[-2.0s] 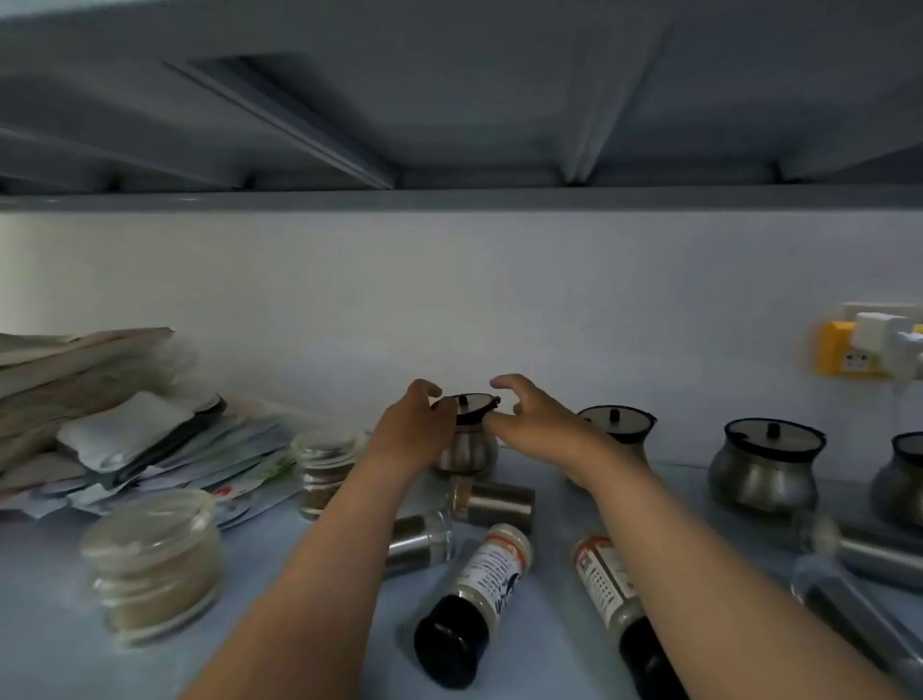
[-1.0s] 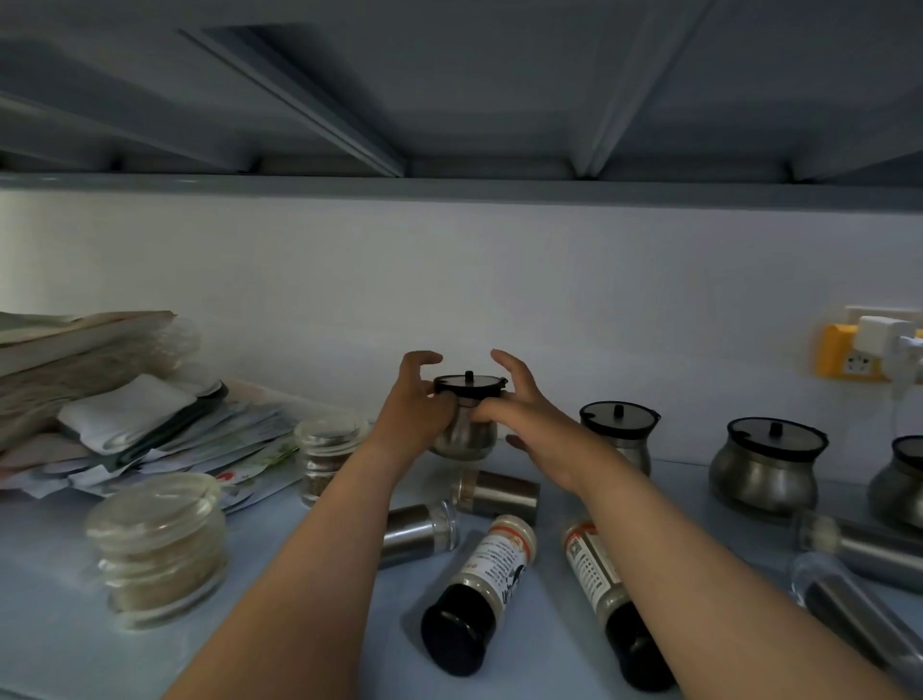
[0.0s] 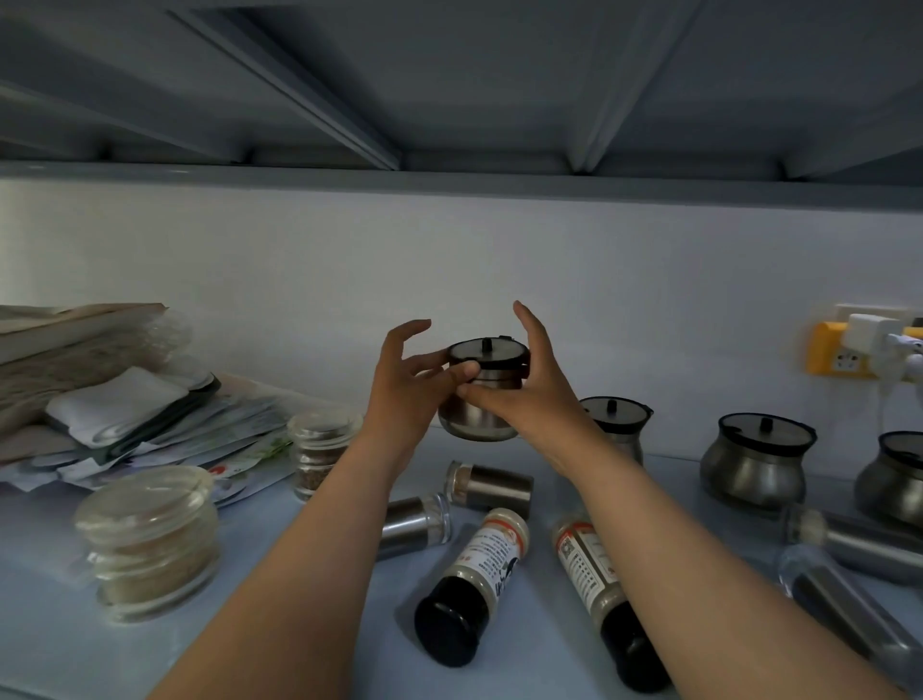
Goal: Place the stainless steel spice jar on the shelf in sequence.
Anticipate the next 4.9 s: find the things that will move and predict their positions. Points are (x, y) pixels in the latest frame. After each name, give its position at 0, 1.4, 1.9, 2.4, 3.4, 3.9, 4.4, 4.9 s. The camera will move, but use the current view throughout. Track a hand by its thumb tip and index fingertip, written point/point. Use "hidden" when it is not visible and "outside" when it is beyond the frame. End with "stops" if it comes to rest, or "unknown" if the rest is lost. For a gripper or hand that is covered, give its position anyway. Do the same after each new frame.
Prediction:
steel spice pot with black lid: (485, 390) (469, 354) (463, 391) (464, 414) (460, 418) (459, 417) (465, 419) (472, 420)
left hand: (478, 362)/(438, 319) (503, 392)/(468, 352) (495, 426)/(459, 404) (488, 448)/(454, 430) (427, 441)/(427, 435) (427, 439)/(428, 435) (521, 359)/(522, 353) (624, 380)/(606, 385)
right hand: (450, 386)/(509, 299) (491, 347)/(499, 347) (485, 397)/(467, 411) (501, 396)/(478, 421) (510, 403)/(476, 422) (506, 400)/(478, 409) (592, 365)/(575, 355) (627, 407)/(651, 382)

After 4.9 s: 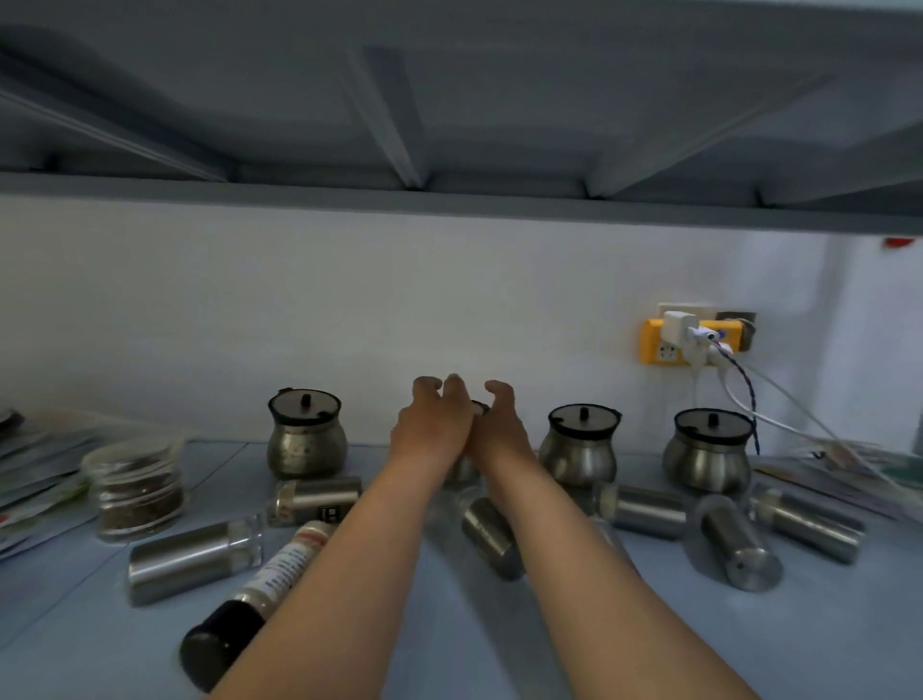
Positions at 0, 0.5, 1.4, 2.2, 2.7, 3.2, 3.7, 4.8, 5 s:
steel spice pot with black lid: (464, 446) (465, 440) (470, 389) (471, 381) (488, 370) (446, 371) (455, 409) (436, 437) (436, 437)
left hand: (447, 384)/(441, 389) (442, 390)/(443, 401) (444, 352)/(443, 341) (470, 378)/(441, 341) (519, 418)/(497, 373) (490, 405)/(423, 356) (461, 446)/(434, 406) (453, 468)/(409, 443) (461, 471)/(430, 439)
right hand: (453, 408)/(483, 383) (437, 401)/(464, 394) (433, 368)/(481, 336) (479, 343)/(514, 316) (513, 326)/(503, 334) (431, 377)/(460, 360) (425, 424)/(460, 403) (451, 413)/(448, 452) (468, 405)/(464, 452)

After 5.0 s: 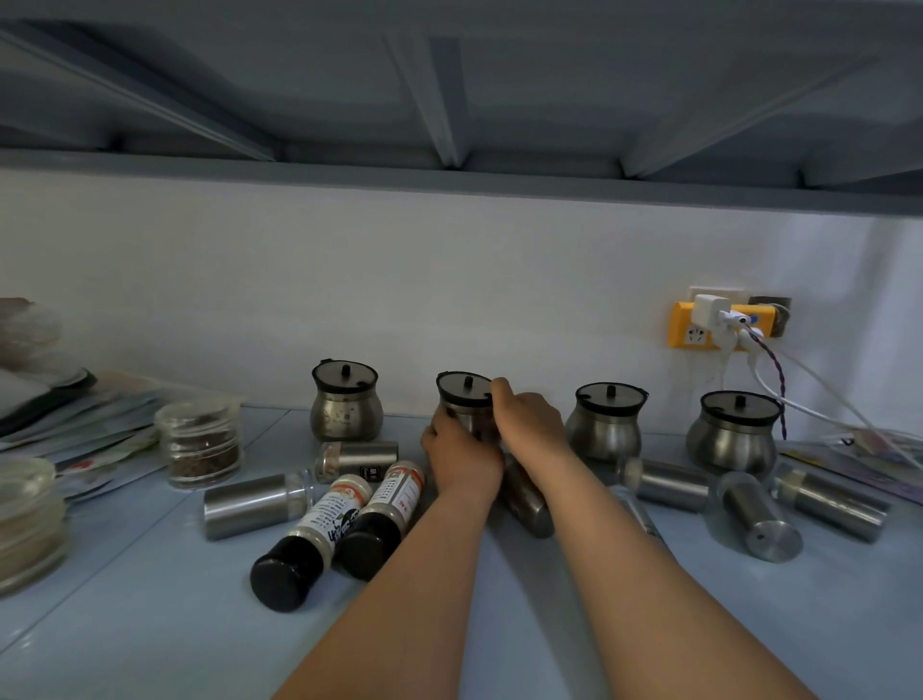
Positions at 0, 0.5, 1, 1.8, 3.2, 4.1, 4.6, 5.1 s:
steel spice pot with black lid: (606, 423) (606, 423) (606, 423) (606, 423) (624, 397) (662, 385) (651, 365) (612, 359)
left hand: (492, 439)/(462, 410) (476, 436)/(469, 410) (473, 429)/(469, 410) (541, 365)/(553, 344) (581, 348)/(581, 337) (661, 398)/(635, 347) (690, 398)/(635, 355) (642, 398)/(570, 342)
right hand: (500, 378)/(495, 422) (494, 384)/(482, 427) (495, 388)/(479, 426) (561, 327)/(543, 329) (593, 385)/(636, 332) (664, 345)/(675, 311) (678, 327)/(656, 323) (587, 380)/(622, 350)

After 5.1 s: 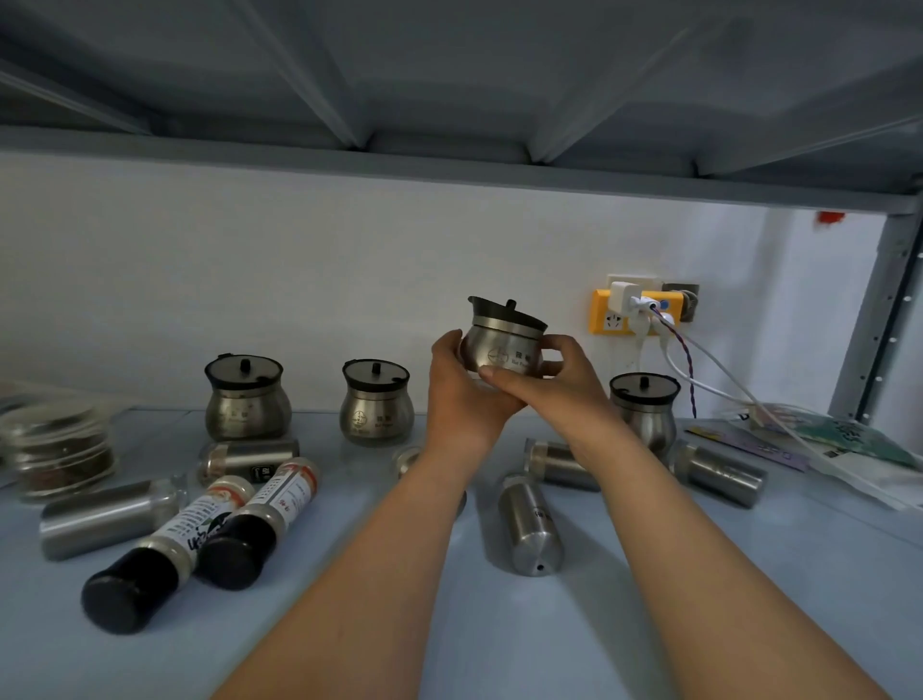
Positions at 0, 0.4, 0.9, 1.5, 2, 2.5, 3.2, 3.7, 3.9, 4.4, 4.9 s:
steel spice pot with black lid: (505, 342) (509, 368) (499, 397) stops
steel spice pot with black lid: (643, 411) (643, 411) (643, 411) (643, 411) (643, 411) (643, 411) (643, 411) (643, 411) (643, 411) (673, 408) (665, 407)
left hand: (538, 381)/(472, 327) (508, 409)/(509, 377) (497, 423)/(498, 424) (496, 426)/(492, 434) (482, 420)/(485, 436) (492, 417)/(489, 433) (493, 383)/(493, 395) (582, 353)/(588, 370) (611, 359)/(614, 376) (648, 370)/(641, 382) (647, 371)/(643, 376)
right hand: (484, 365)/(525, 334) (495, 388)/(531, 354) (488, 423)/(521, 394) (496, 420)/(523, 404) (545, 369)/(515, 377) (546, 370)/(527, 389) (539, 350)/(523, 377) (622, 340)/(622, 344) (644, 353)/(646, 356) (659, 388)/(675, 359) (635, 403)/(648, 380)

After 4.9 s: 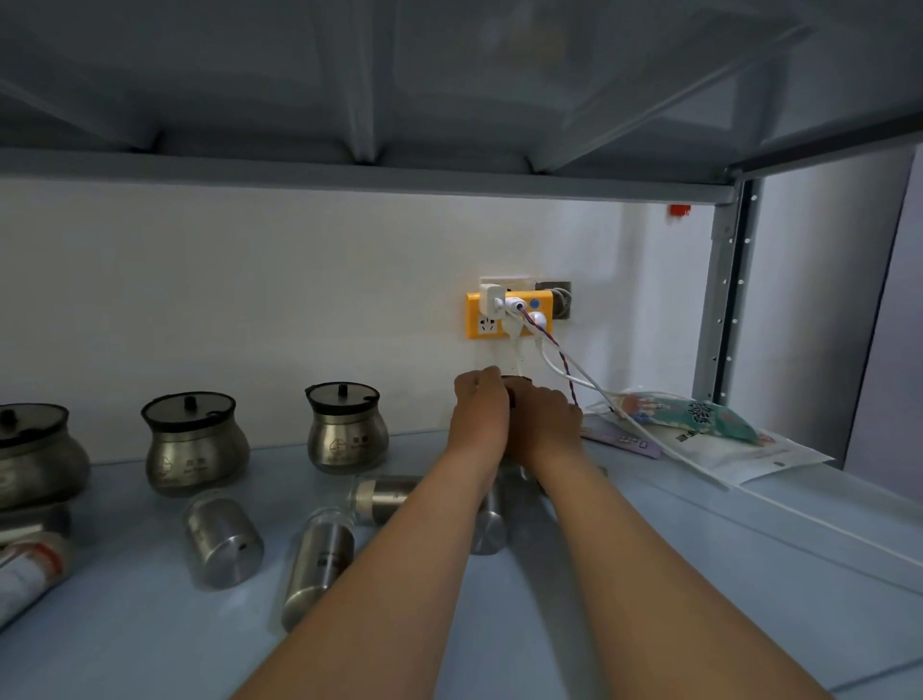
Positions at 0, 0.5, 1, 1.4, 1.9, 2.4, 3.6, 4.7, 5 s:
steel spice pot with black lid: (512, 411) (510, 396) (523, 376) (524, 361) (525, 355) (463, 346) (460, 414) stops
left hand: (487, 375)/(493, 380) (480, 354)/(478, 354) (496, 351)/(497, 325) (489, 356)/(496, 346) (521, 358)/(512, 350) (477, 349)/(425, 345) (463, 377)/(481, 401) (471, 396)/(462, 405) (474, 392)/(467, 403)
right hand: (488, 409)/(505, 384) (483, 376)/(522, 337) (511, 341)/(561, 315) (541, 316)/(537, 318) (555, 316)/(511, 320) (464, 382)/(466, 345) (481, 427)/(496, 403) (488, 408)/(483, 400) (488, 410)/(490, 411)

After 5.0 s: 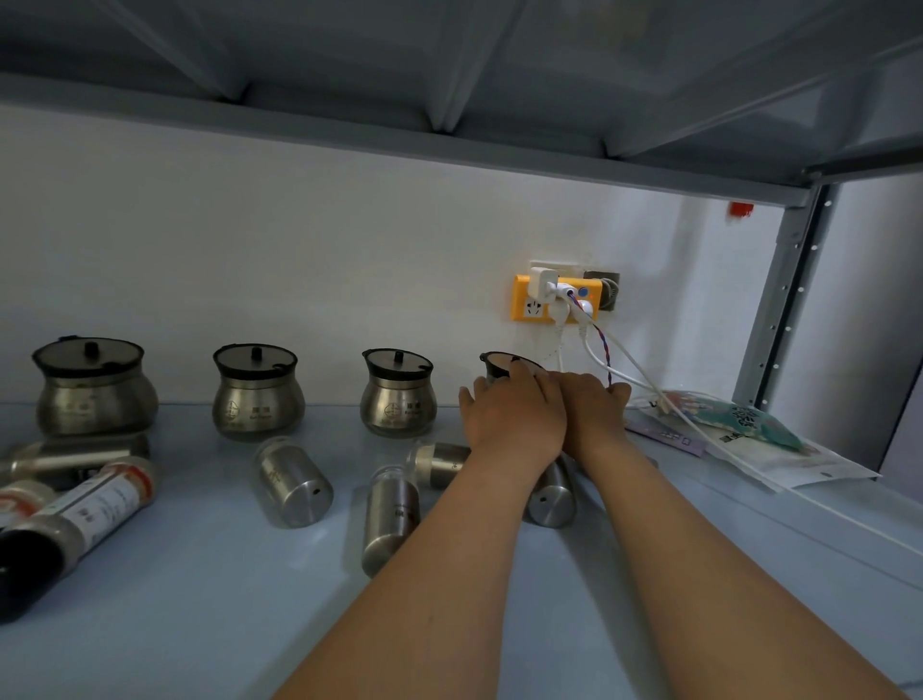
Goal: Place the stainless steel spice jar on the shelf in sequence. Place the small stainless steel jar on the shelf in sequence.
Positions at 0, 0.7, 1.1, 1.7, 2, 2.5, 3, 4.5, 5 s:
small cylindrical steel shaker: (78, 458) (78, 458) (78, 458) (78, 458) (78, 458) (78, 458) (78, 458) (69, 405) (57, 358)
left hand: (535, 370)/(523, 381) (540, 337)/(528, 334) (465, 344)/(461, 323) (125, 337)/(145, 330) outside/(4, 359) outside outside (18, 434)/(45, 370) (42, 387)/(11, 343)
right hand: (540, 391)/(541, 392) (552, 386)/(548, 390) (490, 378)/(485, 356) (205, 346)/(219, 320) (69, 383)/(88, 362) (51, 378)/(49, 369) (81, 399)/(94, 403) (78, 351)/(65, 348) (94, 362)/(105, 322)

